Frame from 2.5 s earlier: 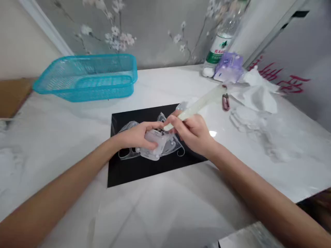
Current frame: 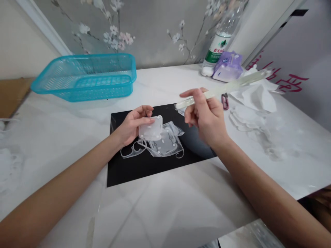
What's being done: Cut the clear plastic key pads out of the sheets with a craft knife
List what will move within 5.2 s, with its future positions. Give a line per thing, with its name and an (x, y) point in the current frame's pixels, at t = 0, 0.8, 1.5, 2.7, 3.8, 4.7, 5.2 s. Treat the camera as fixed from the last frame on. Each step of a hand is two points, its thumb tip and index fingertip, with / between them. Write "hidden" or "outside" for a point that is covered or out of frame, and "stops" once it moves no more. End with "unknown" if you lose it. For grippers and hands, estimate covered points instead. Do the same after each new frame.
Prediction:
craft knife with pale taped handle: (220, 90) (204, 109) (206, 122) (184, 134) (179, 136) (210, 113) (190, 130)
small clear plastic sheet remnant: (141, 145) (138, 142) (142, 137) (141, 139) (140, 140) (143, 138) (143, 137)
clear plastic key pad: (151, 128) (190, 109) hidden hidden hidden hidden hidden
clear plastic key pad: (165, 143) (165, 142) (170, 119) (161, 117) (163, 120) (178, 118) (173, 123)
left hand: (155, 121)/(152, 111) (168, 136)/(168, 130) (164, 123)/(162, 114) (166, 124)/(164, 124) (164, 124)/(161, 127) (162, 123)/(155, 124) (167, 129)/(163, 132)
right hand: (195, 89)/(180, 99) (199, 105)/(200, 99) (174, 109)/(189, 113) (168, 119)/(165, 120) (166, 121)/(167, 122) (184, 106)/(184, 112) (169, 121)/(169, 120)

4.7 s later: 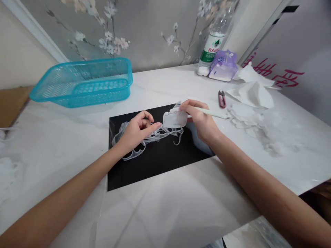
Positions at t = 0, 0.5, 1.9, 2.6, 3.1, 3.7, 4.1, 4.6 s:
craft knife with pale taped handle: (207, 112) (188, 131) (205, 115) (202, 121) (204, 120) (195, 136) (215, 121) (216, 103)
clear plastic key pad: (175, 119) (170, 124) (172, 118) (172, 121) (176, 120) (156, 126) (151, 134) (155, 135)
left hand: (160, 125)/(153, 127) (165, 131)/(161, 133) (163, 136)/(156, 136) (160, 130)/(154, 135) (157, 133)/(151, 137) (153, 114)/(160, 125) (156, 121)/(159, 126) (166, 133)/(161, 124)
right hand: (180, 107)/(181, 113) (167, 123)/(167, 122) (177, 105)/(182, 112) (165, 117)/(179, 120) (175, 110)/(187, 115) (162, 119)/(174, 127) (188, 91)/(184, 106) (175, 104)/(176, 110)

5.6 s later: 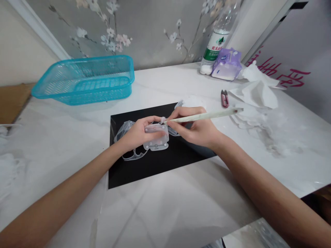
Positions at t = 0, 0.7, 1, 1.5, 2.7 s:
craft knife with pale taped handle: (204, 116) (204, 119) (196, 128) (195, 121) (182, 128)
clear plastic key pad: (156, 136) (156, 137) (156, 138) (156, 141) (161, 129)
left hand: (167, 134)/(166, 124) (168, 135)/(166, 124) (167, 136)/(166, 125) (166, 140)/(167, 119) (161, 120)/(162, 112)
right hand: (169, 123)/(171, 128) (170, 125)/(173, 132) (167, 127)/(169, 134) (169, 124)/(171, 130) (171, 121)/(177, 121)

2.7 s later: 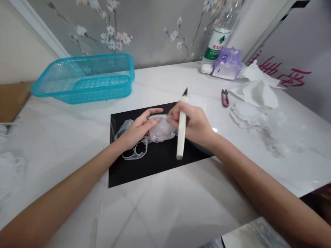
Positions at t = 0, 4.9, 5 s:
craft knife with pale taped handle: (182, 127) (216, 136) (156, 141)
left hand: (161, 119)/(163, 111) (82, 159)/(80, 152) (81, 159)/(81, 155)
right hand: (171, 120)/(178, 120) (184, 141)/(188, 139) (151, 154)/(158, 143)

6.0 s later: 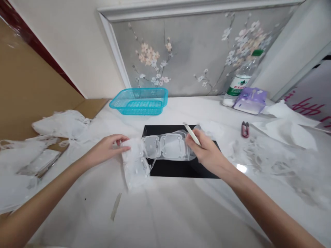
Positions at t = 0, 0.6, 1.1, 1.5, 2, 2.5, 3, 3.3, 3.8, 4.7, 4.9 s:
craft knife with pale taped handle: (192, 135) (196, 140) (180, 117) (190, 181) (232, 129) (206, 146) (205, 148) (206, 149) (214, 143) (215, 142) (207, 148)
large clear plastic key pad sheet: (154, 153) (153, 158) (134, 121) (156, 156) (159, 153) stops
left hand: (130, 147)/(128, 141) (126, 159)/(132, 160) (101, 104)/(100, 97) (112, 169)/(112, 174) (180, 166)/(185, 152) (180, 171)/(187, 157) stops
right hand: (187, 138)/(189, 143) (192, 151)/(187, 135) (171, 122)/(176, 132) (202, 174)/(180, 171) (214, 117)/(195, 131) (185, 150)/(183, 147) (184, 151)/(181, 150) (183, 151)/(180, 153) (195, 150)/(191, 152) (195, 152)/(191, 152) (190, 155)/(186, 154)

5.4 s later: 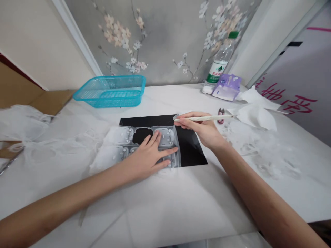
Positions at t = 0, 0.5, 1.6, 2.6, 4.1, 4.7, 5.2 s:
craft knife with pale taped handle: (205, 118) (201, 121) (175, 138) (165, 141) (161, 133) (177, 127) (144, 140)
large clear plastic key pad sheet: (138, 147) (157, 147) (157, 150) stops
left hand: (171, 162)/(178, 149) (197, 159)/(195, 141) (135, 168)/(143, 150) (136, 173)/(147, 157) (136, 174)/(147, 158) (127, 154)/(134, 139) (128, 155)/(124, 133)
right hand: (179, 120)/(179, 119) (178, 121)/(177, 119) (154, 143)/(154, 142) (146, 148)/(145, 150) (143, 147)/(141, 148) (156, 141)/(156, 142) (124, 147)/(121, 149)

